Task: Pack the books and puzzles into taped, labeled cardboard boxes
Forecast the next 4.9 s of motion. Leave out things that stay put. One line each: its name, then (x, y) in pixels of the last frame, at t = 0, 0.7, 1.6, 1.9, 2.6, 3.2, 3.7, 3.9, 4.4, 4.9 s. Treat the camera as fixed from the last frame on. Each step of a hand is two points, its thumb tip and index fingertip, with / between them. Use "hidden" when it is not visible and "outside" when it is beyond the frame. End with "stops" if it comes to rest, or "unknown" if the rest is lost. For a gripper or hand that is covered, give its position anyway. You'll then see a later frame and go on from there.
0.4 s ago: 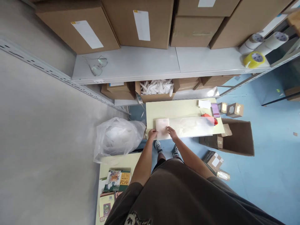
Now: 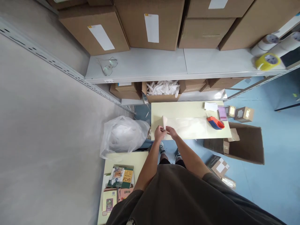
small illustrated book: (165, 126) (170, 126) (174, 127) (173, 128) (166, 128) (179, 124) (163, 116) (157, 111) stops
translucent white wrapping sheet: (184, 128) (185, 126) (181, 130) (180, 130) (173, 129) (180, 126) (163, 117) (157, 112) stops
left hand: (165, 130)/(163, 129) (166, 131)/(165, 131) (175, 135)/(174, 131) (167, 132)/(165, 130) (164, 132)/(163, 129) (181, 129)/(179, 127) (159, 120)/(158, 118) (154, 116)/(153, 113) (154, 115)/(154, 112) (160, 111)/(159, 108)

